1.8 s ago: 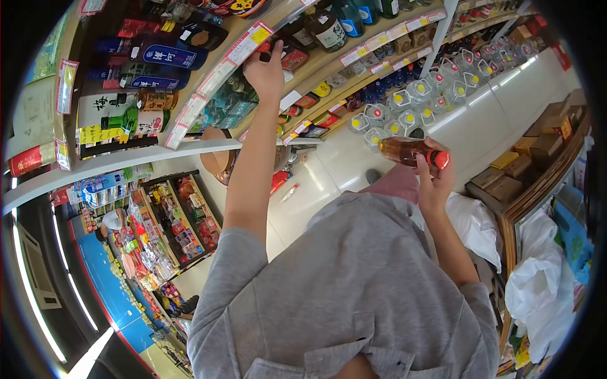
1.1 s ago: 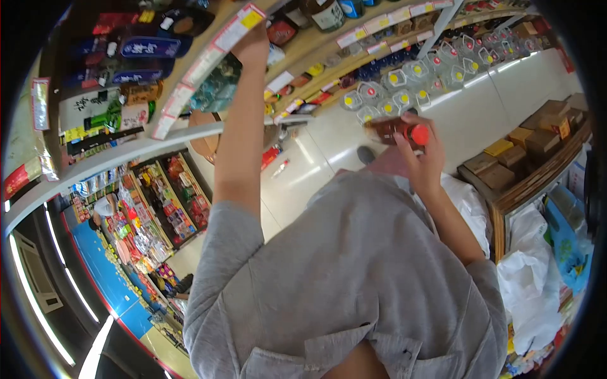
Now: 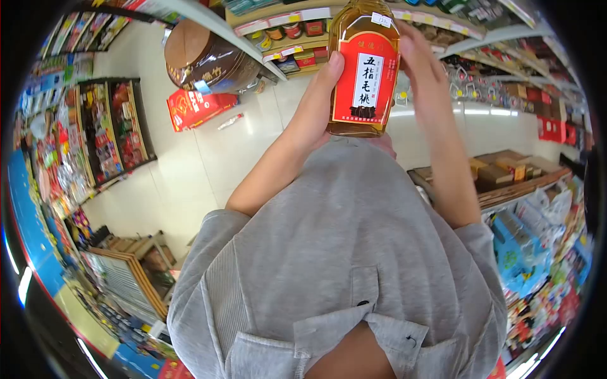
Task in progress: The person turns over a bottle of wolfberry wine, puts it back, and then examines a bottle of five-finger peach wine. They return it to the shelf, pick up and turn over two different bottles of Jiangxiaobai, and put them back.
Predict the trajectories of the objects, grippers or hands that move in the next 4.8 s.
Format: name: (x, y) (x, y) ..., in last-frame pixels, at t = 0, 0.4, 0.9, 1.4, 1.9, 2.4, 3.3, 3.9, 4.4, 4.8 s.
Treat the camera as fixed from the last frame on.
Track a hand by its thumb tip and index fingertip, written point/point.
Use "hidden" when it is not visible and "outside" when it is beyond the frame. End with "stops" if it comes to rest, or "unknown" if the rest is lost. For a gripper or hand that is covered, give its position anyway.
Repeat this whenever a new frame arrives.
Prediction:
amber five-finger peach wine bottle with red label and cap: (365, 64) (330, 59) (304, 57) (296, 60) (297, 61) (304, 66) (333, 74) (321, 88) (329, 95) (325, 97)
left hand: (327, 48)/(372, 59) (298, 54)/(340, 55) (259, 64)/(312, 53) (257, 63)/(305, 52) (255, 65)/(305, 54) (258, 66)/(310, 57) (318, 90)/(317, 59) (317, 104)/(299, 66) (342, 148)/(277, 66) (343, 149)/(271, 67)
right hand: (398, 42)/(390, 23) (342, 88)/(359, 37) (320, 85)/(333, 32) (309, 85)/(322, 34) (310, 86)/(321, 35) (320, 89)/(330, 39) (333, 112)/(357, 48) (338, 102)/(329, 69) (384, 81)/(335, 73) (371, 81)/(336, 69)

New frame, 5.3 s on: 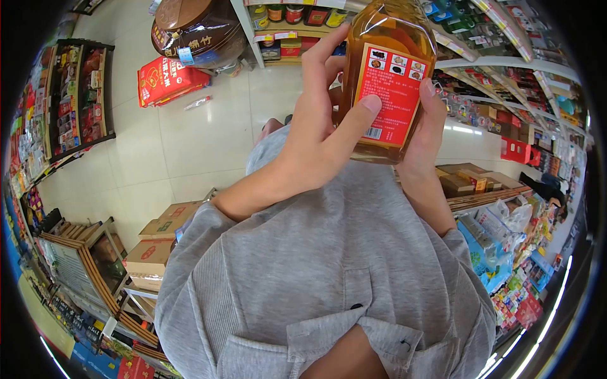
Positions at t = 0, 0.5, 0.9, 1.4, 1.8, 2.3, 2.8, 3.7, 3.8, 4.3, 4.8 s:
amber five-finger peach wine bottle with red label and cap: (388, 78) (389, 81) (396, 80) (404, 71) (412, 62) (410, 51) (418, 56) (425, 61) (426, 63) (428, 72) (422, 78)
left hand: (376, 104)/(339, 31) (376, 112)/(331, 34) (382, 107)/(338, 31) (392, 96)/(347, 23) (403, 83)/(362, 13) (405, 71)/(366, 9) (410, 74)/(379, 16) (419, 82)/(388, 27) (419, 84)/(387, 27) (422, 96)/(391, 33) (417, 102)/(388, 41)
right hand: (437, 75)/(396, 54) (444, 78)/(395, 54) (446, 77)/(399, 54) (440, 77)/(404, 41) (452, 67)/(414, 32) (441, 61)/(409, 35) (448, 68)/(417, 41) (456, 75)/(425, 42) (457, 77)/(425, 43) (456, 86)/(426, 51) (449, 89)/(419, 59)

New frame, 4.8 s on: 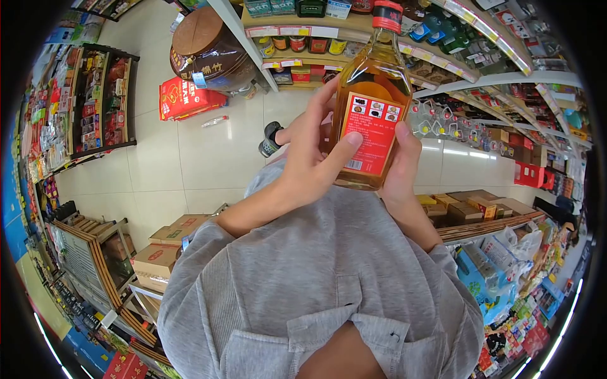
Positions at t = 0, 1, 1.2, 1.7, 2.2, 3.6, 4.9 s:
amber five-finger peach wine bottle with red label and cap: (371, 111) (362, 111) (357, 109) (348, 114) (352, 109) (360, 108) (355, 126)
left hand: (358, 137)/(334, 80) (347, 138)/(326, 80) (343, 138)/(320, 81) (333, 138)/(308, 84) (338, 133)/(316, 78) (345, 131)/(322, 73) (327, 150)/(314, 86)
right hand: (399, 120)/(379, 90) (390, 120)/(372, 86) (383, 119)/(365, 89) (376, 118)/(355, 86) (380, 116)/(360, 85) (391, 111)/(368, 81) (411, 127)/(363, 107)

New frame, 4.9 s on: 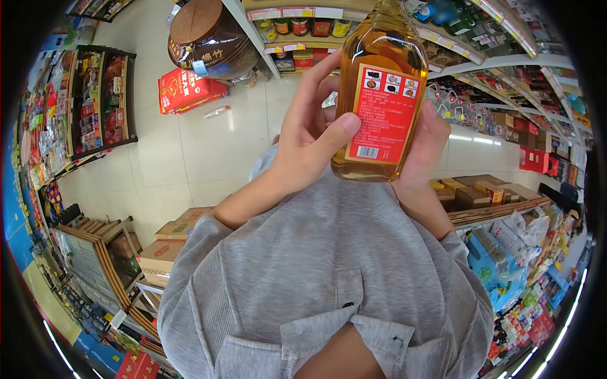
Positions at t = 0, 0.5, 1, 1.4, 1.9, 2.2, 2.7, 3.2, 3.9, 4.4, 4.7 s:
amber five-finger peach wine bottle with red label and cap: (381, 93) (380, 92) (385, 87) (393, 88) (405, 83) (399, 81) (385, 79) (385, 81) (394, 81) (390, 89) (372, 84)
left hand: (356, 116)/(335, 51) (351, 118)/(332, 51) (361, 113)/(338, 46) (367, 111)/(347, 49) (381, 103)/(362, 39) (377, 103)/(357, 39) (361, 101)/(341, 38) (361, 103)/(342, 41) (372, 100)/(354, 42) (369, 115)/(351, 50) (344, 104)/(331, 51)
right hand: (439, 96)/(386, 75) (437, 96)/(389, 75) (439, 95)/(394, 74) (443, 93)/(396, 71) (448, 98)/(412, 66) (434, 95)/(404, 65) (417, 91)/(390, 61) (416, 96)/(392, 64) (421, 98)/(400, 63) (416, 108)/(396, 66) (399, 99)/(381, 63)

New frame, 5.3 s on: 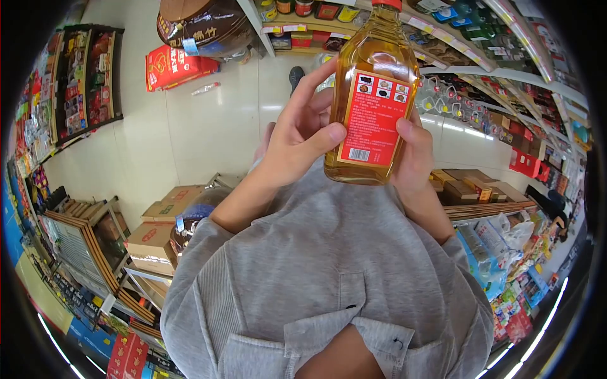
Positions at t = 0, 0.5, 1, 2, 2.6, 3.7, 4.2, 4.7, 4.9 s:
amber five-finger peach wine bottle with red label and cap: (375, 97) (365, 101) (359, 99) (368, 101) (362, 105) (460, 150) (476, 164) (479, 163) (482, 161)
left hand: (347, 129)/(334, 59) (346, 125)/(329, 72) (340, 124)/(323, 71) (341, 127)/(328, 64) (337, 149)/(317, 75) (456, 181)/(439, 119) (473, 193)/(461, 135) (478, 190)/(461, 133) (481, 188)/(464, 131)
right hand: (403, 115)/(382, 77) (394, 107)/(369, 86) (390, 100)/(363, 82) (404, 108)/(377, 81) (404, 116)/(373, 78) (483, 151)/(458, 132) (495, 166)/(475, 148) (497, 164)/(478, 145) (501, 162)/(482, 143)

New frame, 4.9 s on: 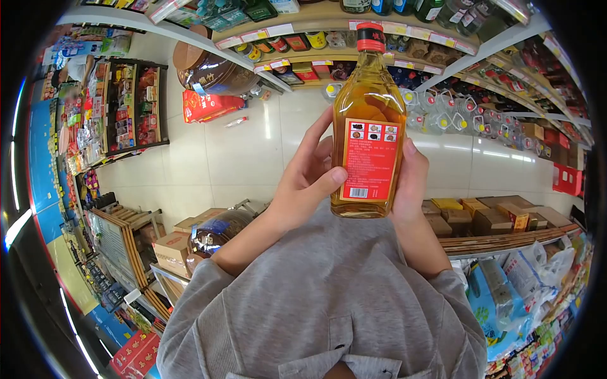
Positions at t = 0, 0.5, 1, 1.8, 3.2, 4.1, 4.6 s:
amber five-finger peach wine bottle with red label and cap: (368, 137) (375, 124) (378, 119) (382, 118) (340, 183) (293, 64) outside
left hand: (346, 171)/(328, 108) (353, 159)/(333, 94) (354, 154)/(336, 88) (358, 158)/(338, 80) (328, 187)/(341, 233) (306, 91)/(293, 66) (304, 19)/(308, 21)
right hand: (417, 134)/(375, 115) (421, 125)/(382, 103) (409, 127)/(386, 90) (399, 133)/(394, 85) (377, 123)/(349, 123) (277, 60)/(291, 43) outside

